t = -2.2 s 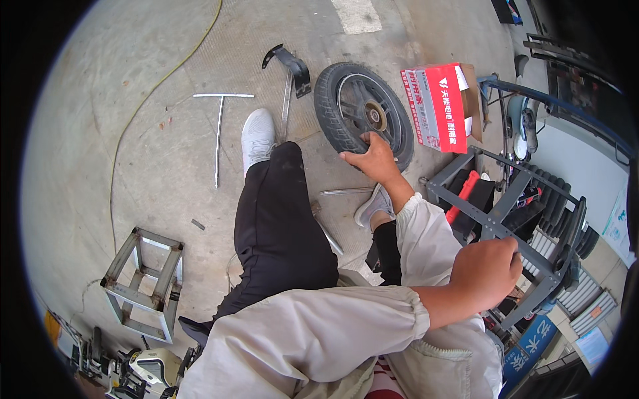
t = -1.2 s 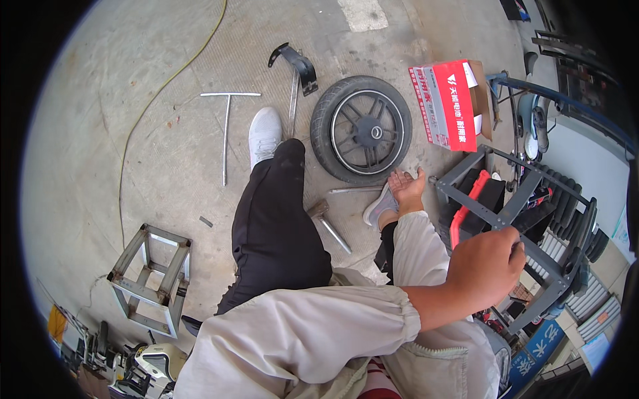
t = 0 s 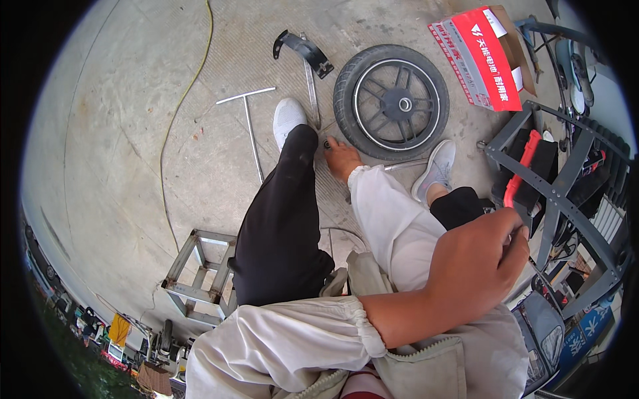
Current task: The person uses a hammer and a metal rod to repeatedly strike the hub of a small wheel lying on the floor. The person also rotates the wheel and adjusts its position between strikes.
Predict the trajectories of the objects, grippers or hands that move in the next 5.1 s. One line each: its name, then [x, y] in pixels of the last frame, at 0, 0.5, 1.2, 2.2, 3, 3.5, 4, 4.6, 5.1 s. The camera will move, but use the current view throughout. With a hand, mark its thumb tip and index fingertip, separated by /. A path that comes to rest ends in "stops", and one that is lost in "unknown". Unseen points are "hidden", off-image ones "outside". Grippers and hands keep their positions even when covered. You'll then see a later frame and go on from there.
small round bearing: [327, 145] [343, 131] [406, 103] stops
left hand: [522, 231]/[506, 241] [535, 243]/[525, 247] [545, 252]/[534, 255] [544, 253]/[534, 254] [543, 251]/[532, 254] [547, 247]/[538, 248] [542, 257]/[534, 257] [533, 254]/[523, 256] [510, 251]/[502, 254]
right hand: [334, 162]/[328, 155] [343, 157]/[341, 135] [395, 119]/[399, 105] [402, 112]/[407, 97] [392, 126]/[402, 104] [322, 104]/[244, 159] [364, 110]/[342, 118] [371, 222]/[376, 217] [362, 225]/[369, 214]

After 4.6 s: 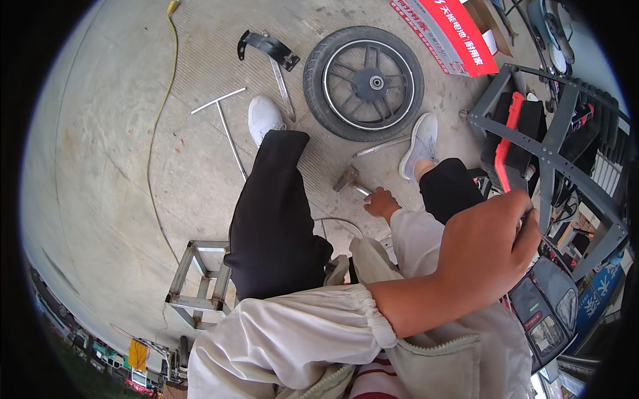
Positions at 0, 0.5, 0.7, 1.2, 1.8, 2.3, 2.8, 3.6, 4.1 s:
hammer with metal handle: [361, 190] [357, 190] [358, 189] [358, 190] [416, 162] [399, 137] [394, 128] [402, 123] [398, 120]
left hand: [532, 216]/[521, 220] [506, 217]/[498, 221] [506, 218]/[498, 222] [544, 228]/[535, 229] [563, 225]/[553, 228] [573, 214]/[562, 218] [567, 216]/[557, 221] unknown
right hand: [364, 207]/[369, 201] [356, 211]/[362, 200] [356, 210]/[364, 199] [367, 207]/[372, 196] [406, 190]/[403, 199] [391, 134]/[393, 147] [385, 128]/[391, 140] [390, 123]/[396, 133] [386, 120]/[394, 130]

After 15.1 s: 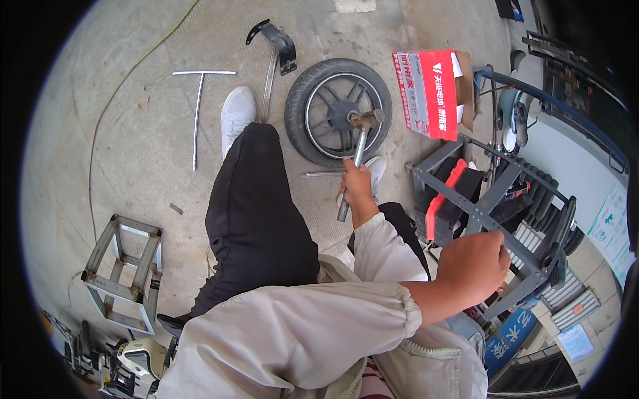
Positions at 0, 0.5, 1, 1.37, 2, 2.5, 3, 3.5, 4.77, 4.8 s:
hammer with metal handle: [357, 158] [360, 155] [356, 158] [359, 159] [359, 154] [360, 155] [355, 161] [296, 196] [304, 194] [304, 194]
right hand: [344, 157]/[347, 165] [348, 153]/[352, 162] [343, 157]/[347, 166] [347, 158]/[351, 167] [347, 150]/[349, 159] [347, 154]/[350, 162] [343, 161]/[346, 170] [291, 214]/[299, 222] [310, 154]/[323, 143] [309, 154]/[322, 142]

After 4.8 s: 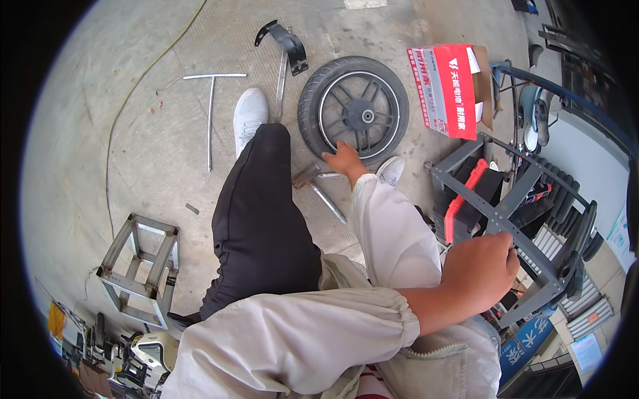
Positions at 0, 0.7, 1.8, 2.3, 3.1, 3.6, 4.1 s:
small spoked wheel with black tire: [353, 111] [350, 110] [397, 78] [378, 103] [356, 109] stops
left hand: [511, 250]/[501, 256] [506, 245]/[495, 249] [513, 249]/[503, 252] [512, 254]/[504, 254] [505, 253]/[497, 256] [500, 248]/[489, 253] [481, 248]/[471, 251]
right hand: [324, 154]/[338, 141] [323, 152]/[335, 141] [437, 73]/[420, 68] [420, 142]/[404, 128] [373, 150]/[356, 152] [312, 195]/[313, 197] [303, 205]/[313, 196]

